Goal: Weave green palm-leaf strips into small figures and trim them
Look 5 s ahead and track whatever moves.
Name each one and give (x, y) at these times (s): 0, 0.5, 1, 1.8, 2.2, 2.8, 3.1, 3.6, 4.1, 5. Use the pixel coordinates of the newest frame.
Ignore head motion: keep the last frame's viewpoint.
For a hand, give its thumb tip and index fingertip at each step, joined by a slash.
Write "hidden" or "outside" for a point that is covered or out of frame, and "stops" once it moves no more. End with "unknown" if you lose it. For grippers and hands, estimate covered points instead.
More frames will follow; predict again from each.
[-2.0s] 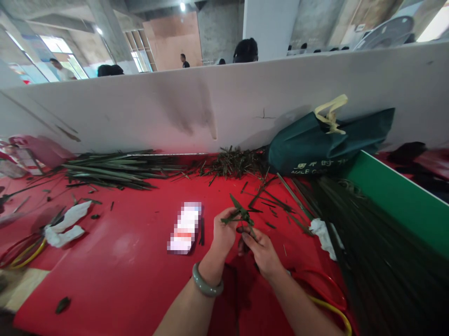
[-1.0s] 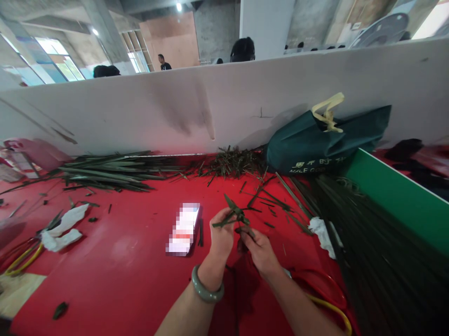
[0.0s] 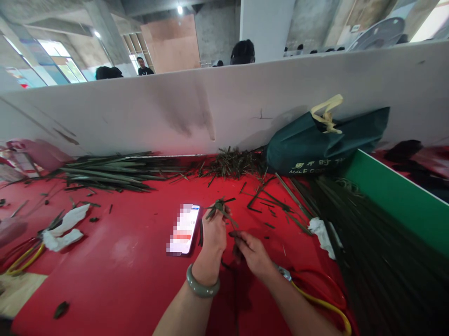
woven green palm-leaf figure with thin stem: (221, 209) (233, 210) (236, 209) (250, 218) (251, 219) (251, 219) (249, 219) (244, 218) (244, 218) (245, 215)
left hand: (223, 207)/(224, 208) (240, 214)/(242, 219) (241, 215)/(241, 221) (250, 223)/(251, 223) (250, 222)/(253, 224) (250, 223)/(251, 223) (249, 221)/(248, 216) (249, 218)/(246, 216) (247, 217)/(245, 216) (243, 221)/(242, 208)
right hand: (235, 237)/(228, 234) (265, 227)/(261, 219) (273, 219)/(270, 208) (250, 228)/(252, 236) (252, 230)/(254, 240) (253, 231)/(257, 245) (251, 232)/(253, 244) (247, 232)/(252, 246) (245, 234)/(249, 247) (251, 226)/(250, 236)

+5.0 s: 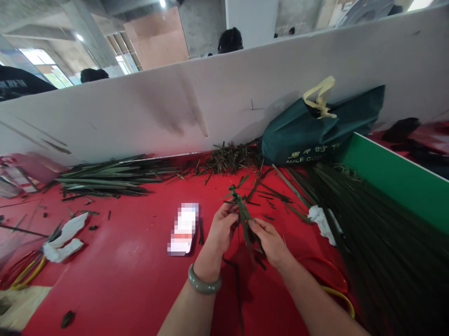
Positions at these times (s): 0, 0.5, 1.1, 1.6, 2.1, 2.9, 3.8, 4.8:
woven green palm-leaf figure with thin stem: (242, 210) (241, 212) (240, 216) (237, 208) (234, 209) (240, 209) (249, 216) (252, 218)
left hand: (240, 217)/(239, 204) (240, 212)/(240, 207) (243, 211)/(244, 214) (233, 210)/(231, 199) (236, 210)/(237, 207) (244, 213)/(246, 220) (252, 220)/(256, 223) (253, 221)/(259, 228)
right hand: (248, 221)/(248, 231) (251, 220)/(247, 228) (242, 229)/(244, 235) (250, 223)/(249, 226) (246, 226)/(246, 230) (257, 218)/(251, 213) (258, 216)/(255, 211) (259, 216)/(257, 211)

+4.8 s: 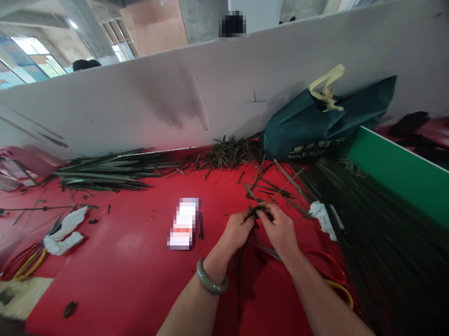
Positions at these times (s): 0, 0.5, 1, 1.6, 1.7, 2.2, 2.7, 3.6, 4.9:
woven green palm-leaf figure with thin stem: (253, 213) (254, 212) (255, 212) (258, 212) (258, 212) (260, 213) (252, 209) (213, 192) (243, 189)
left hand: (254, 216)/(259, 223) (257, 216)/(259, 225) (255, 218)/(257, 226) (256, 218)/(258, 228) (256, 218)/(258, 228) (258, 220)/(259, 230) (252, 216)/(254, 220) (217, 200)/(219, 196) (248, 210)/(251, 208)
right hand: (260, 211)/(258, 206) (264, 208)/(260, 205) (265, 208)/(262, 206) (269, 204)/(267, 205) (269, 204)/(267, 203) (273, 202)/(273, 199) (280, 199)/(282, 197) (255, 216)/(249, 212) (252, 213)/(247, 216)

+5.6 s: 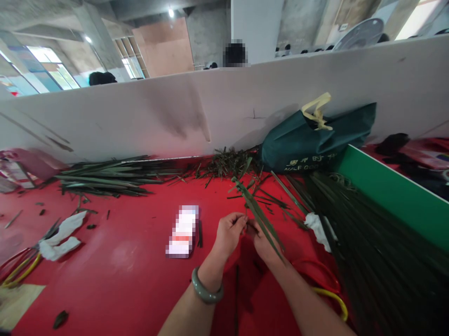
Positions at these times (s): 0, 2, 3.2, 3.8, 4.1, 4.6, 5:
woven green palm-leaf figure with thin stem: (253, 204) (254, 209) (253, 206) (245, 202) (238, 199) (238, 190) (241, 188)

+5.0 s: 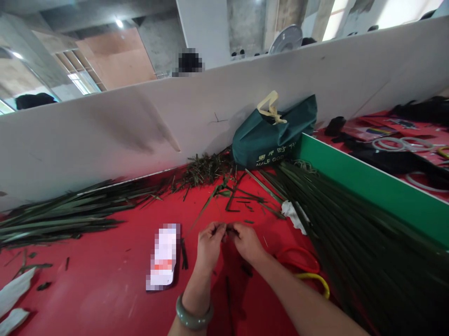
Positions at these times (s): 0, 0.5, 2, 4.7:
woven green palm-leaf figure with thin stem: (216, 194) (218, 206) (221, 205) (209, 203)
right hand: (230, 231)/(223, 231) (230, 231)/(223, 234) (229, 232)/(223, 236) (224, 238)/(218, 236)

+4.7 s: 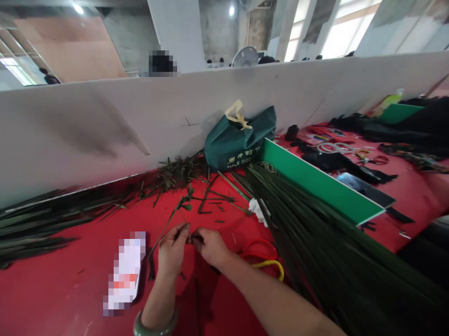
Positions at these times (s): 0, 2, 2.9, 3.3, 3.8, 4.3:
woven green palm-leaf figure with thin stem: (179, 207) (181, 217) (203, 206) (203, 202) stops
right hand: (194, 241)/(189, 240) (196, 238)/(192, 239) (201, 238)/(202, 240) stops

